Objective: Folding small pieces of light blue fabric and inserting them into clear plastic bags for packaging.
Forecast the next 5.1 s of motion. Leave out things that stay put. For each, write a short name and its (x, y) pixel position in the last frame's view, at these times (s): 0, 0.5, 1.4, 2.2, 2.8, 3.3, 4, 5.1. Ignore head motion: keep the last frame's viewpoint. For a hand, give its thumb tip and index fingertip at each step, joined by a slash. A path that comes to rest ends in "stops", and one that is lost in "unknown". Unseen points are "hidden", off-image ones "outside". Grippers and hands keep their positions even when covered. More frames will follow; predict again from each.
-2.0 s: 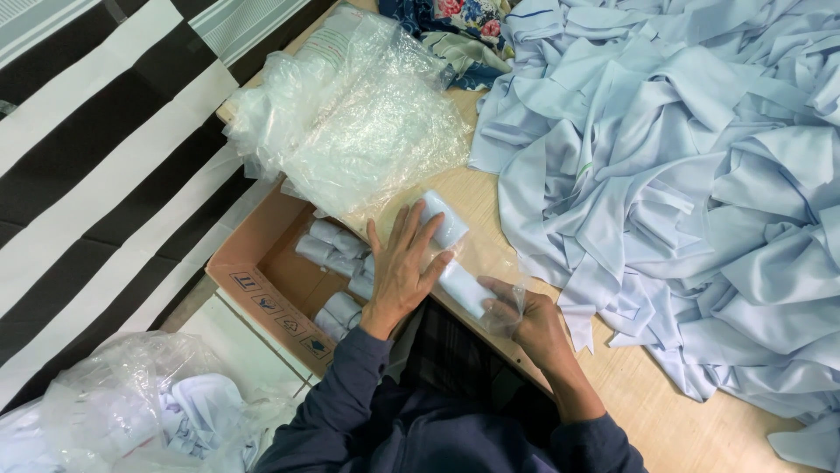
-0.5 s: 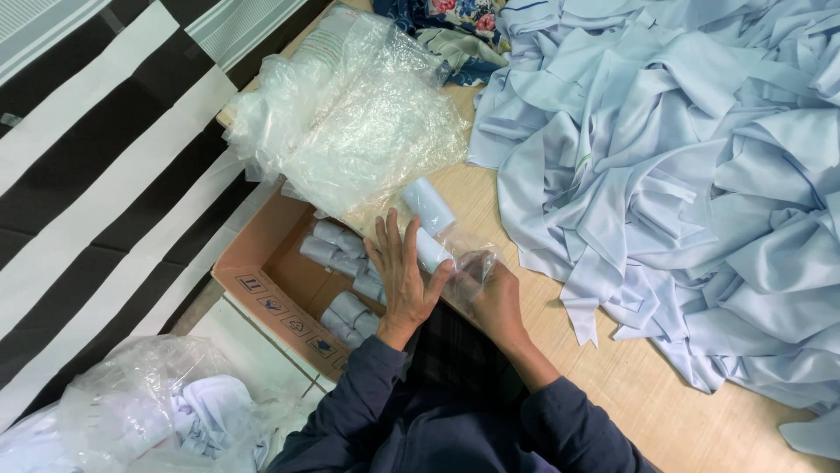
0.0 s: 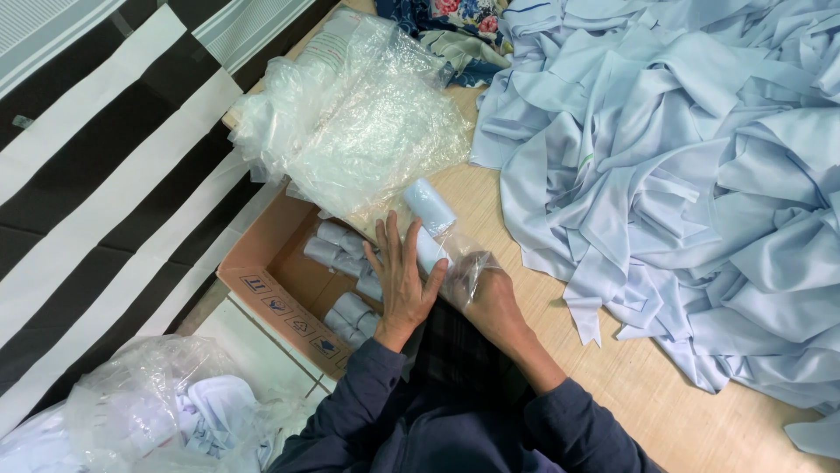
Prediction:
rolled light blue fabric: (429, 252) (403, 226) (409, 222) stops
light blue fabric piece with dark line: hidden hidden hidden hidden outside outside outside (712, 437)
left hand: (449, 260)/(418, 219) (439, 260)/(426, 223) (467, 249)/(439, 201) (654, 137)/(642, 124) (803, 101)/(769, 131) (774, 169)/(789, 121) (764, 430)/(776, 409) (656, 329)/(666, 316)
right hand: (450, 275)/(460, 282) (448, 281)/(456, 286) (612, 300)/(599, 272) (635, 202)/(645, 179) outside outside outside outside

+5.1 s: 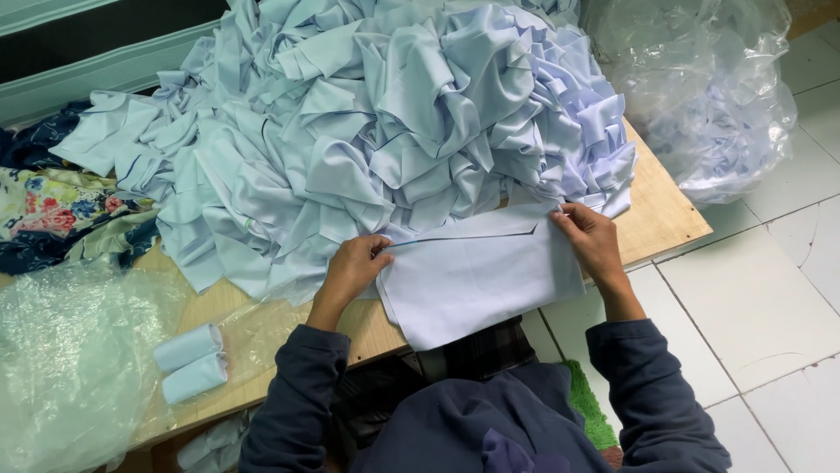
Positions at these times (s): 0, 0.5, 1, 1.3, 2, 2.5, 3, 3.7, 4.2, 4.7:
light blue fabric piece with dark line: (478, 273) (488, 274) (495, 283) (496, 283) (490, 288) (489, 274) (491, 272) (498, 268) (459, 278) (456, 281)
left hand: (390, 257)/(391, 244) (399, 254)/(402, 246) (400, 288)/(408, 288) (399, 304)/(413, 295) (424, 336)/(430, 328) (414, 305)/(414, 303) (413, 292)/(413, 273) (514, 304)/(506, 275) (438, 279)/(447, 262) (434, 284)/(432, 266)
right hand: (554, 213)/(551, 211) (562, 220)/(565, 209) (578, 242)/(571, 236) (583, 248)/(569, 239) (577, 287)/(570, 280) (579, 256)/(578, 255) (572, 254)/(587, 246) (574, 251)/(582, 244) (468, 270)/(468, 254) (465, 276)/(453, 256)

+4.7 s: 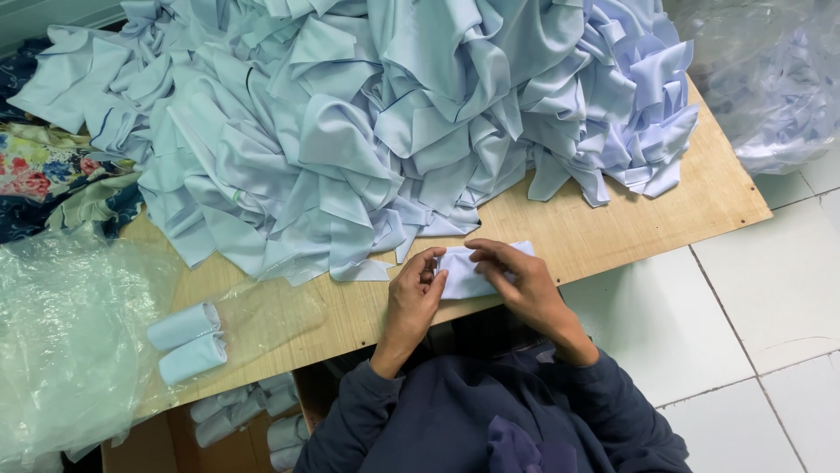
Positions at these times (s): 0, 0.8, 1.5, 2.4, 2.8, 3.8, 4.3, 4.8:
light blue fabric piece with dark line: (470, 269) (480, 272) (486, 281) (478, 268) (480, 270) (474, 269) (434, 303) (344, 317)
left hand: (445, 270)/(443, 249) (479, 301)/(477, 281) (502, 348)/(490, 290) (484, 315)/(474, 287) (477, 308)/(475, 284) (468, 253)/(467, 245) (356, 294)/(343, 293) (307, 320)/(299, 320)
right hand: (481, 266)/(468, 243) (518, 284)/(514, 274) (508, 325)/(500, 317) (485, 284)/(482, 270) (489, 305)/(489, 275) (488, 269)/(493, 247) (461, 295)/(468, 278) (376, 299)/(382, 284)

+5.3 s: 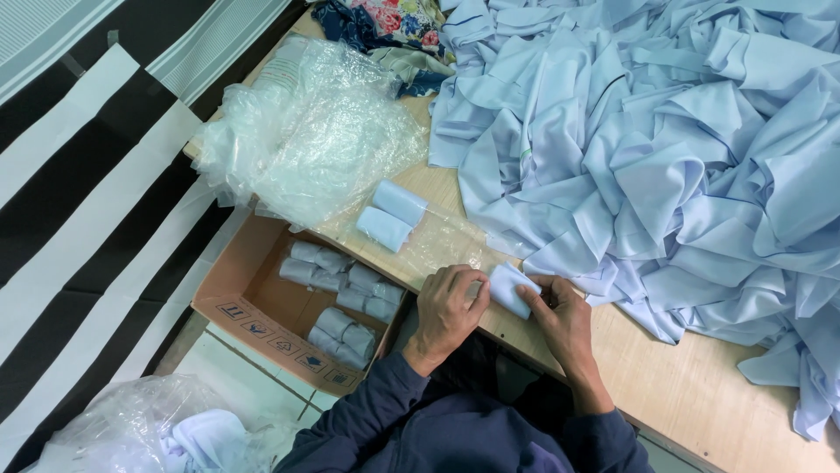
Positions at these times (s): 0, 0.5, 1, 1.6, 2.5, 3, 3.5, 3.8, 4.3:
light blue fabric piece with dark line: (512, 290) (488, 263) (477, 254) (467, 246) (451, 218) stops
curved light blue fabric piece: hidden hidden hidden hidden hidden (663, 189) (663, 189) (663, 196) (699, 225)
left hand: (487, 280)/(484, 278) (495, 292)/(493, 292) (490, 269)/(487, 237) (491, 275)/(490, 236) (502, 280)/(498, 239) (492, 241)/(495, 217) (602, 254)/(614, 234) (662, 207)/(641, 161) (697, 294)/(724, 287)
right hand: (519, 288)/(529, 282) (502, 257)/(502, 258) (487, 253)/(494, 243) (501, 284)/(486, 274) (542, 277)/(526, 260) (779, 237)/(804, 212) outside outside (731, 275)/(770, 245)

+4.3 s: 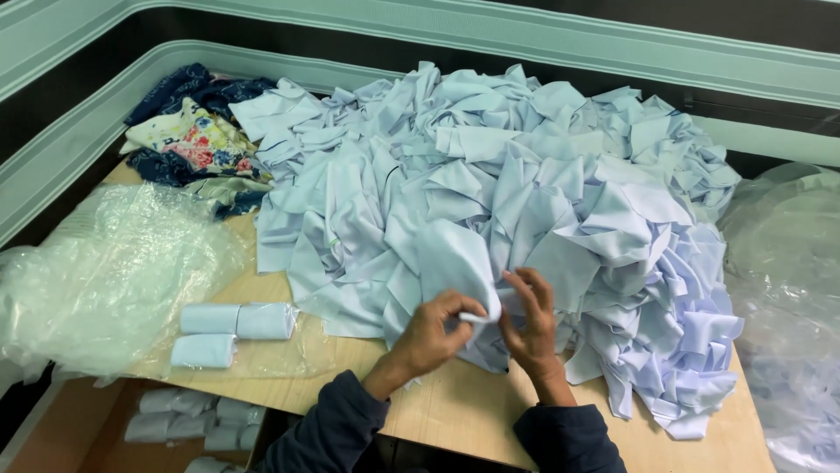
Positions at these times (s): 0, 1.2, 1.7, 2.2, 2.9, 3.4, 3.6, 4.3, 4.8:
curved light blue fabric piece: (457, 269) (452, 346) (441, 323) (446, 349) (516, 417) (457, 395) stops
left hand: (471, 326)/(484, 314) (459, 335)/(454, 317) (466, 355)/(446, 334) (421, 370)/(421, 371) (425, 377)/(428, 373) (409, 341)/(414, 327) (431, 274)/(434, 264) (456, 235)/(447, 237) (356, 180)/(362, 167)
right hand: (501, 301)/(505, 271) (480, 314)/(472, 321) (475, 312)/(474, 318) (493, 325)/(487, 330) (595, 388)/(601, 390) (581, 355)/(584, 347) (547, 310)/(545, 301) (482, 227)/(483, 220) (479, 220)/(476, 211)

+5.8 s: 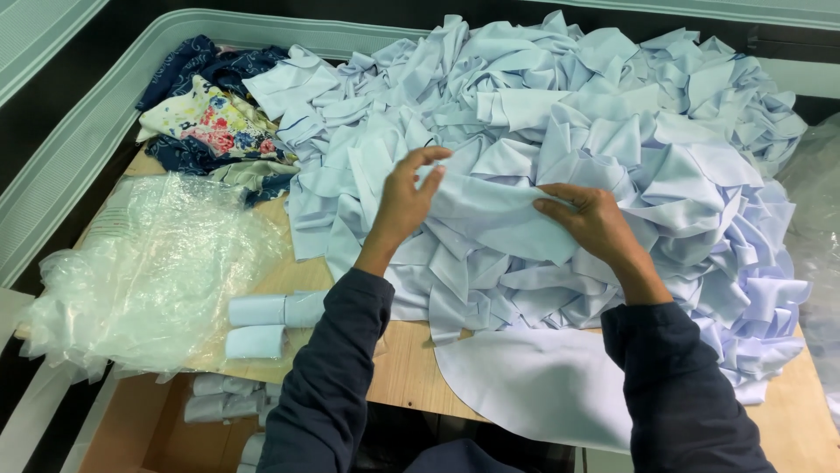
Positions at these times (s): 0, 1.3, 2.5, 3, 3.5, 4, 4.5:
curved light blue fabric piece: (532, 384) (532, 384) (583, 418) (561, 426) (562, 422) (583, 426) (585, 428)
long light blue fabric piece: (499, 214) (565, 218) (600, 368) (600, 368) (600, 368) (587, 367) (589, 372)
left hand: (443, 170)/(452, 153) (470, 175)/(460, 195) (454, 370)/(473, 366) (409, 406)/(424, 399) (419, 361)/(432, 376) (494, 351)/(490, 323) (507, 339)/(509, 327)
right hand: (537, 205)/(534, 196) (674, 204)/(673, 196) (689, 446)/(680, 423) outside/(657, 465) outside/(657, 463) (691, 431)/(707, 418) (691, 396)/(702, 399)

